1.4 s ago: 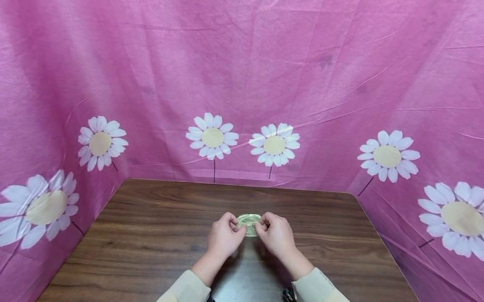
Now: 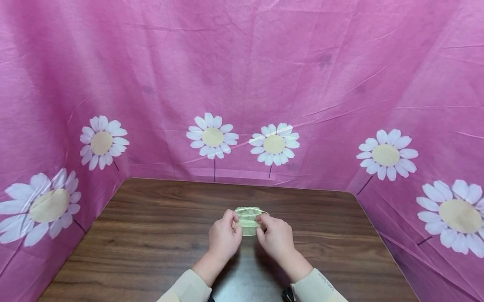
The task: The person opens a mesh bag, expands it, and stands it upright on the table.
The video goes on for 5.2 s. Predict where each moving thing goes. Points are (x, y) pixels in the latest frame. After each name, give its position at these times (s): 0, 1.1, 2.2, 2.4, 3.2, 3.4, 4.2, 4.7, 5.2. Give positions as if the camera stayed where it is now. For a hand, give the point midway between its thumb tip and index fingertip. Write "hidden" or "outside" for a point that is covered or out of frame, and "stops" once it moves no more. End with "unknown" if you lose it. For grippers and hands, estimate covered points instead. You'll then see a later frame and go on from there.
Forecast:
light green mesh drawstring bag: (248, 221) (250, 211) (258, 220) (259, 217) (255, 218) (255, 218) (259, 220) (255, 220) (254, 226)
left hand: (240, 226) (239, 229) (245, 231) (245, 231) (261, 238) (260, 239) (248, 228) (249, 225) (249, 229)
right hand: (264, 226) (265, 219) (270, 209) (272, 207) (270, 206) (270, 206) (270, 213) (264, 220) (263, 226)

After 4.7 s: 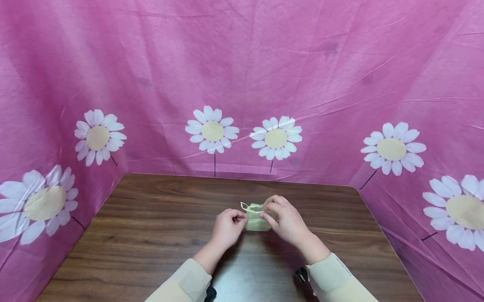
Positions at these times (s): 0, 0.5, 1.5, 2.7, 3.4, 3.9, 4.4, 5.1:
left hand: (251, 222) (250, 226) (248, 229) (247, 229) (246, 230) (247, 231) (247, 235) (256, 230)
right hand: (266, 217) (265, 223) (264, 221) (264, 215) (265, 218) (265, 222) (268, 213) (271, 203)

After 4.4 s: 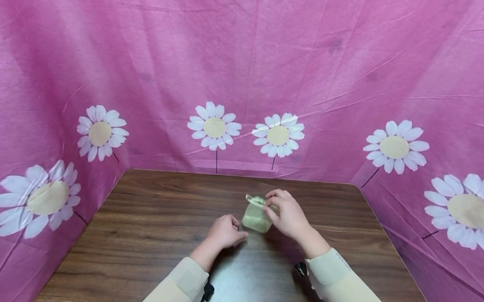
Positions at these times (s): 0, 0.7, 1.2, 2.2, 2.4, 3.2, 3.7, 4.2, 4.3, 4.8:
left hand: (249, 232) (258, 227) (257, 228) (248, 217) (246, 215) (252, 221) (252, 224) (252, 224) (251, 224) (248, 222)
right hand: (269, 210) (273, 201) (275, 200) (276, 201) (276, 202) (268, 217) (266, 219) (266, 214) (266, 214) (270, 212)

